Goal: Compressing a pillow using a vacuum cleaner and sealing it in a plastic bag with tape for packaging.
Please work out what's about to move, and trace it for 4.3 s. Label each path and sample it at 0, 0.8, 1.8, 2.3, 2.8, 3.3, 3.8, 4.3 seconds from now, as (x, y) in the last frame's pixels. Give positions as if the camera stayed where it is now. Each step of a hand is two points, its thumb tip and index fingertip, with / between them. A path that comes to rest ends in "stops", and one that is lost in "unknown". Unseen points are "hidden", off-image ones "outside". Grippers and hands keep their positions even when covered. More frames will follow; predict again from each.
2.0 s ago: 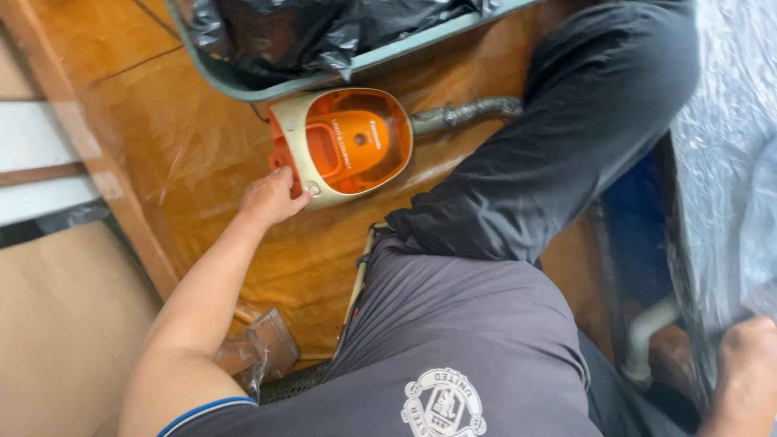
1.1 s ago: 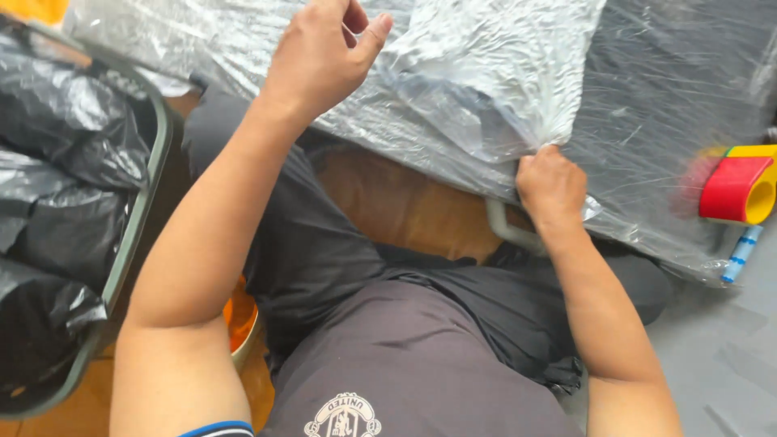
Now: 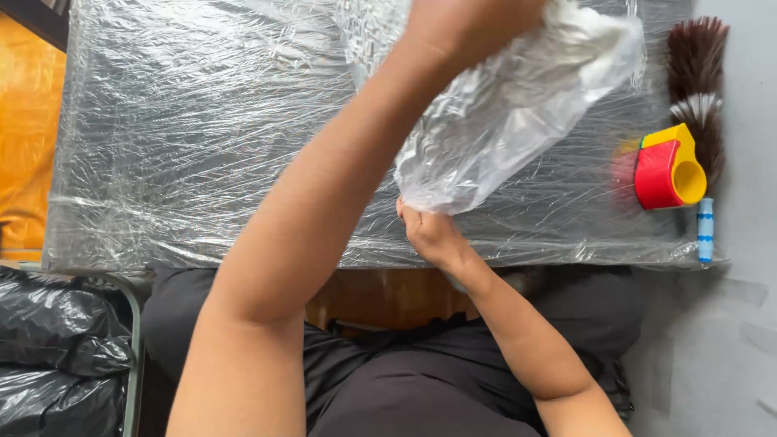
white pillow in clear plastic bag: (486, 85) (445, 99) (319, 63) (381, 112) (389, 123) (388, 111) (397, 116) (399, 110)
left hand: (532, 30)/(490, 2) (435, 123)/(404, 86) unknown
right hand: (402, 209)/(398, 225) (418, 240)/(423, 239) (429, 207)/(411, 209) (451, 232)/(449, 243) (454, 236)/(448, 251) (454, 247)/(461, 258) (451, 262)/(457, 263) (461, 262)/(461, 264)

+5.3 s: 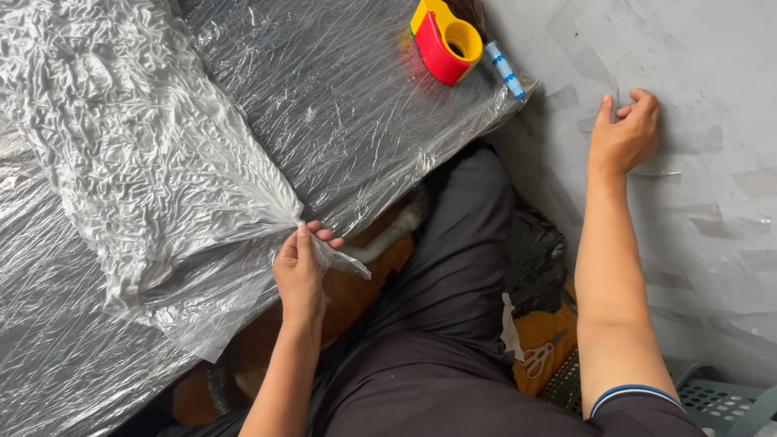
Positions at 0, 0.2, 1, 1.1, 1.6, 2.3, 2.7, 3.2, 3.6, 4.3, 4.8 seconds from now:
white pillow in clear plastic bag: (140, 140) (138, 144) (135, 145) (137, 146) (137, 149) (134, 149) (139, 152) (146, 155) (158, 152) stops
right hand: (610, 101)/(632, 97) (615, 88)/(620, 96) (613, 89)/(619, 93) (613, 89)/(615, 93) (574, 58)/(589, 31) (588, 15)/(610, 2) outside (551, 72)/(554, 70) (575, 143)/(572, 146) (586, 122)/(580, 129) (586, 129)/(587, 135)

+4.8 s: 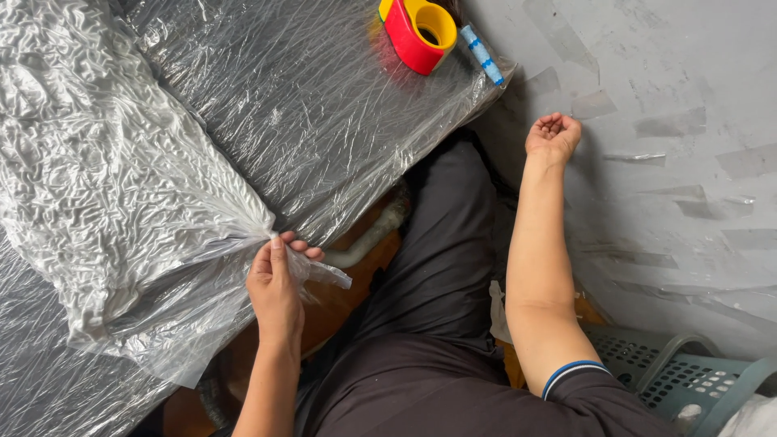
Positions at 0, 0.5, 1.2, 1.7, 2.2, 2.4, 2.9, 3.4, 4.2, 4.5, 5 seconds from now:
white pillow in clear plastic bag: (100, 164) (103, 165) (114, 186) (116, 203) (127, 206) (127, 205) (121, 215) (123, 213) (122, 226) (126, 231) (133, 238)
strip of clear tape: (591, 106) (598, 106) (389, 219) (79, 406) outside outside (93, 386) (108, 371) (118, 390) (140, 392) (151, 398)
left hand: (273, 241)/(290, 235) (274, 241)/(289, 234) (275, 232)/(291, 223) (257, 245)/(282, 241) (265, 242)/(285, 240) (265, 242)/(285, 244) (237, 258)/(282, 244) (250, 245)/(288, 247) (250, 259)/(283, 274) (257, 276)/(286, 286) (265, 289)/(299, 295)
right hand: (568, 113)/(568, 119) (585, 115)/(573, 111) (518, 152)/(506, 162) (276, 248)/(298, 253) (245, 248)/(273, 256) (258, 244)/(285, 248) (281, 228)/(308, 228) (288, 221)/(313, 226) (311, 224)/(316, 239) (317, 235)/(321, 249) (286, 283)/(289, 289)

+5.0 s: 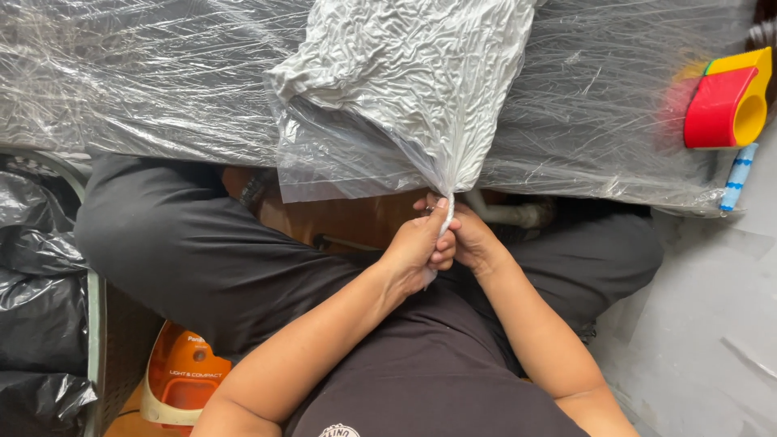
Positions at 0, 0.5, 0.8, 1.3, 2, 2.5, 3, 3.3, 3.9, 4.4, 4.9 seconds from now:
strip of clear tape: (435, 206) (420, 206) (419, 208) (413, 204) (440, 203) (472, 212) (472, 212) (470, 216) (458, 209) (448, 208) (449, 206)
left hand: (443, 197)/(459, 227) (433, 202)/(463, 213) (435, 205)/(457, 209) (443, 207)/(460, 221) (445, 213)/(461, 223) (445, 211)/(455, 207) (456, 189)/(459, 211) (455, 191)/(455, 209) (453, 214)/(454, 220) (453, 214)/(453, 211) (449, 212)/(444, 200)
right hand: (435, 205)/(427, 211) (438, 206)/(405, 202) (435, 212)/(427, 212) (395, 212)/(426, 186) (438, 212)/(428, 197) (486, 216)/(493, 193) (487, 219)/(486, 206) (485, 219)/(483, 210) (456, 203)/(456, 201) (438, 208)/(433, 205) (468, 201)/(465, 197)

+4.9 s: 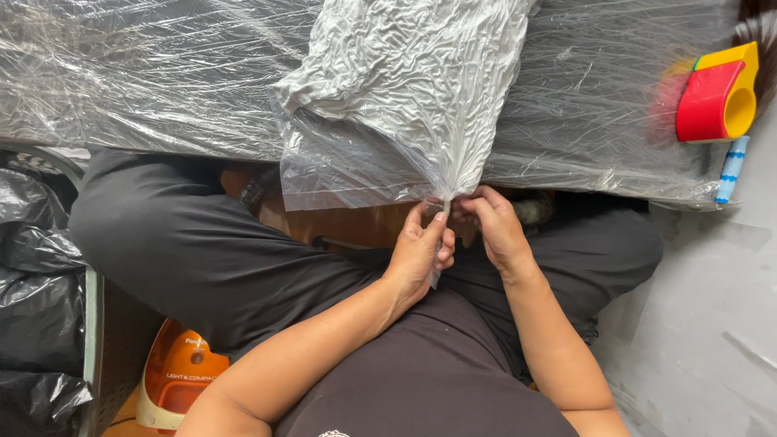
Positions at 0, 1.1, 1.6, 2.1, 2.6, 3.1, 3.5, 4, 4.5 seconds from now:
white pillow in clear plastic bag: (410, 70) (402, 71) (410, 70) (418, 39) (441, 8) (470, 17) (472, 19) (454, 20) outside
strip of clear tape: (442, 205) (447, 205) (451, 206) (452, 208) (451, 203) (506, 206) (506, 203) (507, 197) hidden
left hand: (441, 211)/(437, 199) (437, 213)/(446, 212) (446, 211)/(454, 219) (450, 212)/(455, 223) (452, 214)/(457, 228) (398, 208)/(368, 181) (367, 179)/(360, 174) (368, 169)/(390, 126) (359, 158)/(389, 132)
right hand: (460, 199)/(458, 196) (451, 208)/(457, 193) (455, 204)/(455, 200) (458, 204)/(450, 203) (456, 207)/(450, 204) (504, 209)/(501, 207) (505, 206)/(511, 204) (507, 215)/(508, 196) (464, 189)/(465, 172)

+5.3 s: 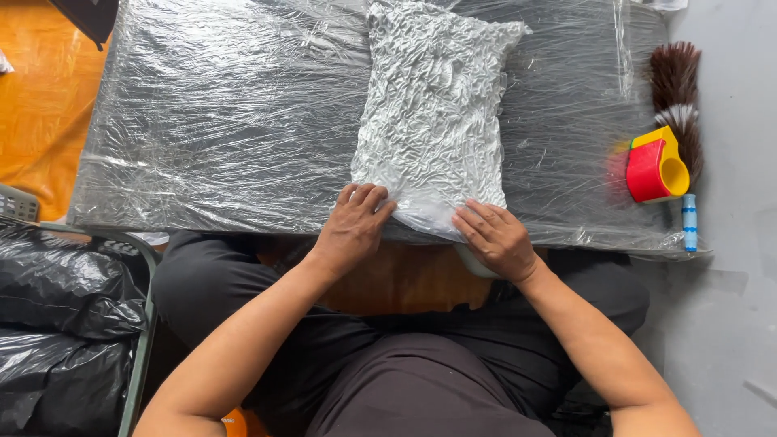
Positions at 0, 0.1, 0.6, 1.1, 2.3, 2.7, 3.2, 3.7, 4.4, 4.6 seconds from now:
white pillow in clear plastic bag: (432, 119) (431, 119) (432, 99) (435, 80) (441, 83) (447, 76) (443, 81) (442, 75) (439, 98) (441, 124)
left hand: (377, 215)/(394, 204) (377, 208)/(401, 194) (385, 176)/(424, 159) (436, 149)/(466, 128) (451, 160)/(433, 147) (459, 127)/(439, 103) (432, 160)/(442, 101) (434, 152)/(431, 112) (442, 164)/(435, 122) (441, 198)/(435, 156)
right hand: (463, 229)/(452, 216) (472, 219)/(459, 208) (491, 172)/(485, 160) (492, 148)/(491, 141) (454, 166)/(469, 139) (463, 135)/(468, 133) (461, 125)/(466, 126) (448, 165)/(465, 95) (460, 169)/(473, 108) (463, 202)/(474, 142)

